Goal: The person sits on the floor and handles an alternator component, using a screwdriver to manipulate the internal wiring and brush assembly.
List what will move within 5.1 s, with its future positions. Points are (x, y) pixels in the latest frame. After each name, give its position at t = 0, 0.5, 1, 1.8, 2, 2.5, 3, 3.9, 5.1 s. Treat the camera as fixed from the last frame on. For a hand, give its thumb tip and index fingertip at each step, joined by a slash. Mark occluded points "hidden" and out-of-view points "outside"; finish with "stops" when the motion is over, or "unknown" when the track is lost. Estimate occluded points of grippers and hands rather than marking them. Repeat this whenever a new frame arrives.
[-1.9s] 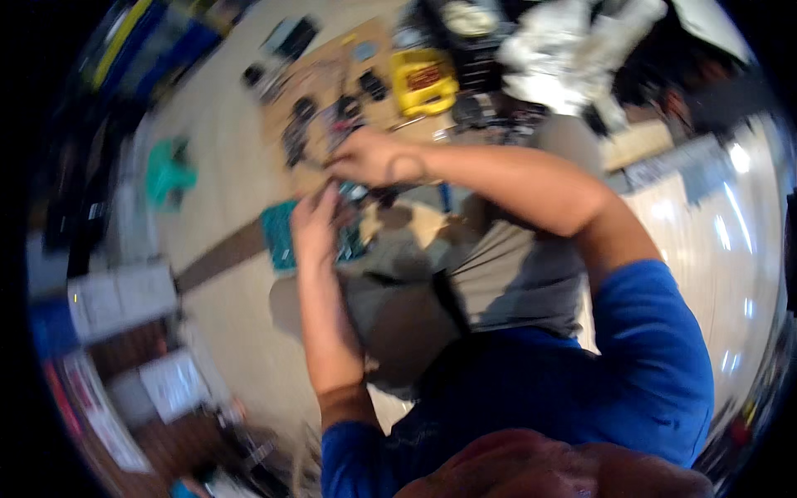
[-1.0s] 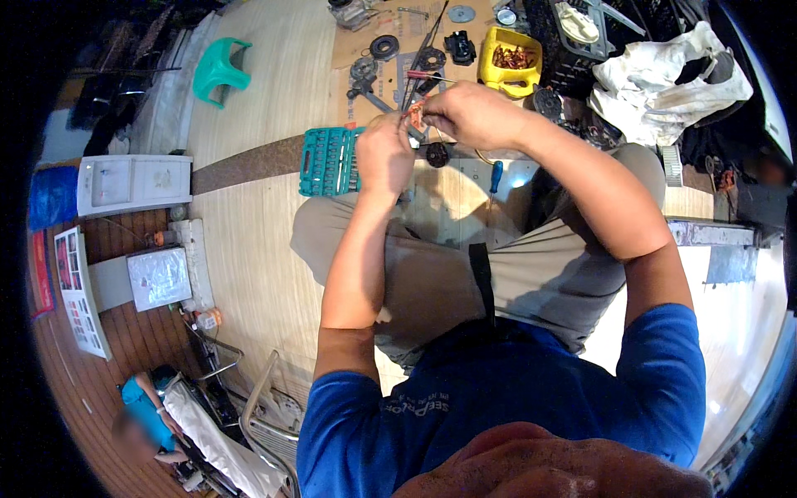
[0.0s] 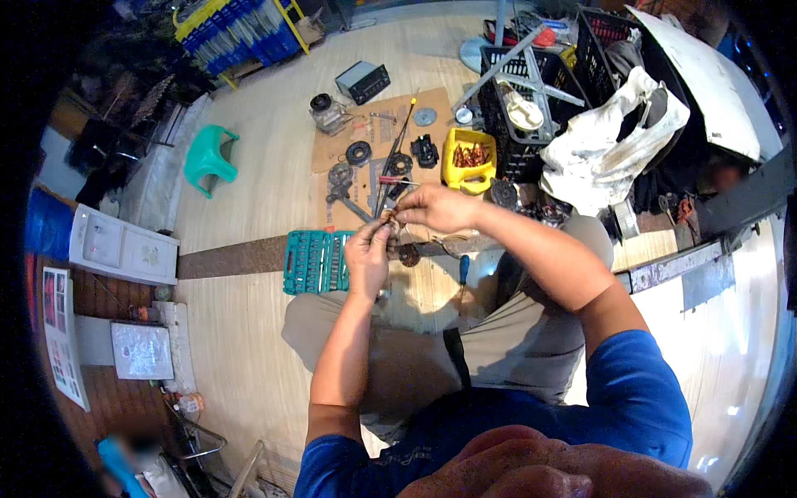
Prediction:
small bundle of copper wire: (390, 215) (399, 230) (387, 241) (387, 243) (385, 241) (391, 246) (389, 235) (380, 234) (374, 232)
left hand: (391, 233)/(391, 223) (398, 237)/(398, 229) (381, 233)/(389, 229) (386, 235)/(390, 232) (380, 230)/(384, 233) (384, 229)/(385, 231) (386, 227)/(388, 227) (375, 225)/(382, 226) (357, 222)/(366, 221)
right hand: (402, 222)/(400, 220) (400, 225)/(403, 225) (399, 254)/(403, 254) (402, 258)/(405, 252) (397, 254)/(404, 252) (402, 256)/(410, 251) (403, 252)/(411, 248) (399, 248)/(404, 244) (395, 242)/(394, 242)

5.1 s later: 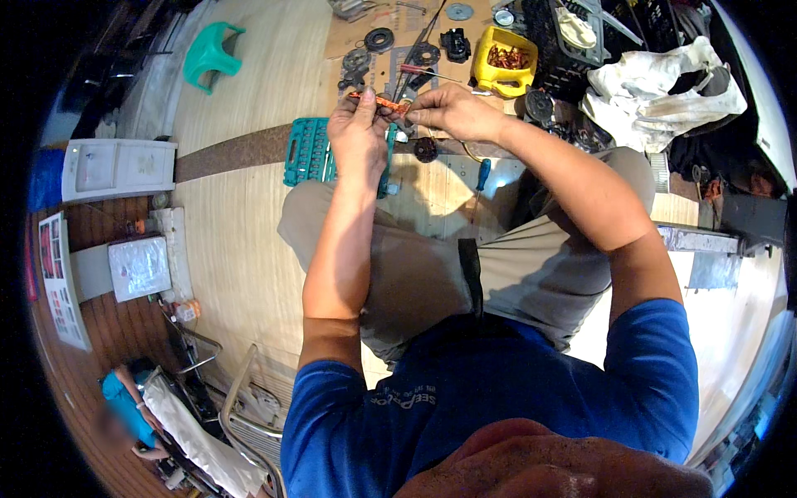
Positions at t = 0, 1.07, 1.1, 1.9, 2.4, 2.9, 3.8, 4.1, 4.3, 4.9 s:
small bundle of copper wire: (384, 103) (386, 100) (386, 100) (389, 104) (399, 116) (409, 97) (424, 84) (425, 87) (415, 98) (425, 115)
left hand: (364, 90)/(375, 90) (363, 91)/(374, 88) (363, 92)/(374, 88) (386, 87)/(383, 90) (391, 94)/(392, 98) (401, 95)/(413, 100) (412, 103)/(413, 101) (412, 107)/(414, 101) (403, 111)/(404, 112) (423, 113)/(430, 117)
right hand: (409, 117)/(406, 118) (409, 133)/(406, 133) (410, 131)/(407, 132) (411, 119)/(415, 119) (417, 119)/(411, 115) (417, 110)/(419, 105) (419, 93)/(427, 96) (420, 101)/(425, 101) (423, 120)/(426, 114) (430, 89)/(434, 84)

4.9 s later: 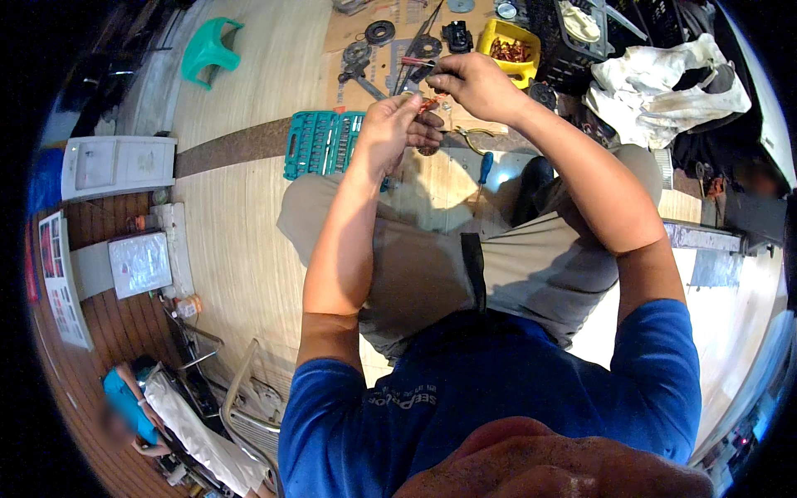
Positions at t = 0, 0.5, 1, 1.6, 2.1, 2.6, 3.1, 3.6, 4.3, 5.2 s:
small bundle of copper wire: (427, 106) (447, 100) (420, 77) (430, 94) (432, 105) (422, 95) (429, 104) (426, 90) hidden hidden
round motor armature with copper windings: (427, 144) (427, 144) (427, 144) (427, 144) (427, 144) (427, 144) (427, 144) (427, 144) (427, 144) (434, 114)
left hand: (425, 104)/(432, 108) (418, 104)/(419, 98) (407, 96)/(412, 95) (416, 106)/(422, 108) (423, 111)/(426, 105) (417, 101)/(419, 93) (418, 104)/(421, 107) (417, 107)/(416, 92) (401, 106)/(390, 86) (357, 84)/(347, 77)
right hand: (433, 80)/(436, 75) (437, 92)/(445, 102) (429, 90)/(423, 68) (453, 65)/(444, 43) (431, 98)/(440, 97) (431, 99)/(437, 101) (438, 105)/(437, 90) (441, 87)/(435, 93) (523, 43)/(531, 56) (436, 104)/(433, 99)

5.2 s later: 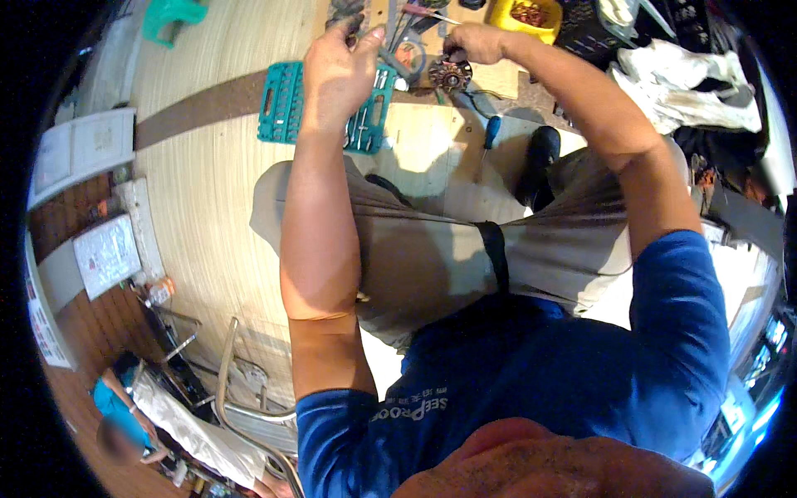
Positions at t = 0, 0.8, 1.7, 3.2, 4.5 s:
round motor armature with copper windings: (450, 72) outside (363, 29) (252, 64) (383, 28)
left hand: (379, 31)/(361, 21) outside (317, 3)/outside (223, 51)/(247, 39) (343, 2)/outside
right hand: (453, 61)/(450, 56) (458, 18)/(429, 27) (525, 21)/(523, 17) (555, 54)/(553, 50) (434, 79)/(424, 74)

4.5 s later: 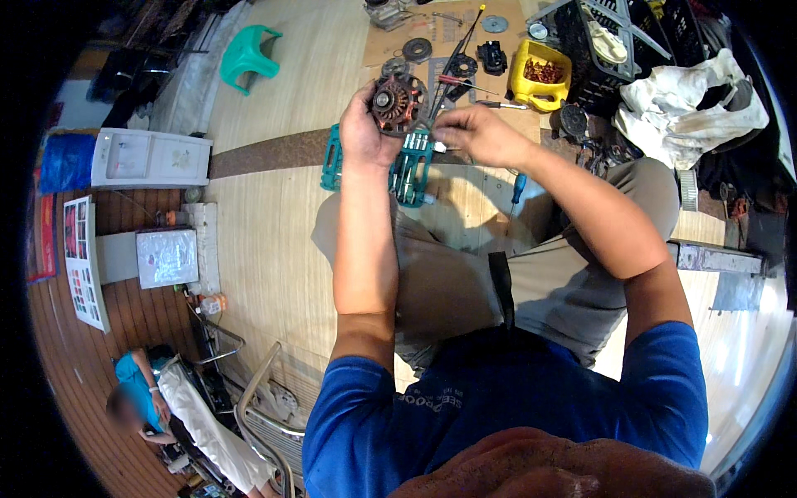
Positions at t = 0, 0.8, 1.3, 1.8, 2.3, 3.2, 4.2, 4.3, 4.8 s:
round motor armature with copper windings: (396, 101) (382, 113) (351, 103) (333, 106) (331, 105) (388, 105) (349, 105) (342, 100) (350, 135)
left hand: (370, 83)/(398, 76) (359, 91)/(382, 90) (325, 95)/(340, 87) (306, 97)/(324, 85) (297, 112)/(308, 99) (361, 88)/(381, 83) (320, 93)/(341, 84) (310, 97)/(327, 83) (330, 104)/(339, 105)
right hand: (435, 135)/(431, 133) (467, 111)/(468, 107) (456, 186)/(451, 183) (497, 113)/(496, 109) (459, 136)/(451, 96) (458, 103)/(460, 101) (484, 116)/(484, 113) (477, 136)/(477, 133) (518, 98)/(520, 96)

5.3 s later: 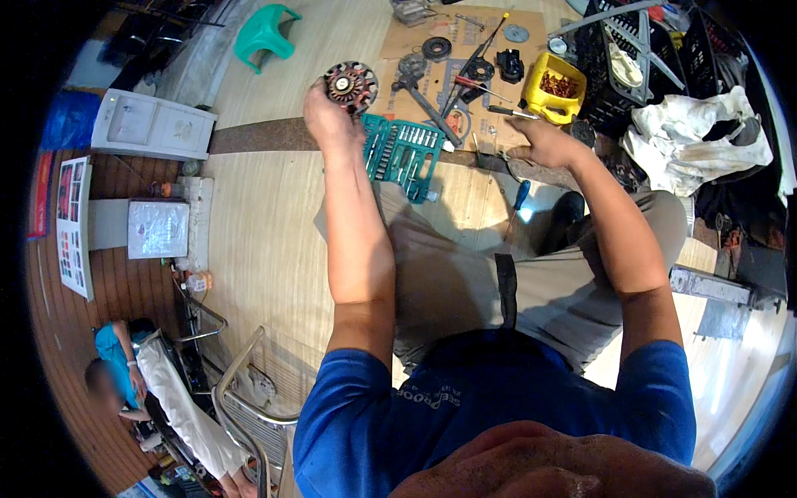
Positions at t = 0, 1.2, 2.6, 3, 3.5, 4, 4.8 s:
round motor armature with copper windings: (350, 88) (387, 85) (414, 93) (383, 86) (393, 96) (379, 84) (424, 97)
left hand: (318, 80)/(336, 68) (360, 75)/(373, 68) (380, 75)/(389, 73) (357, 75)/(373, 65) (369, 73)/(391, 72) (348, 76)/(361, 65) (401, 74)/(421, 72)
right hand: (511, 144)/(508, 120) (463, 160)/(457, 156) (462, 100)/(458, 96) (458, 150)/(455, 148) (504, 94)/(501, 89) (482, 148)/(476, 127) (485, 97)/(481, 94)

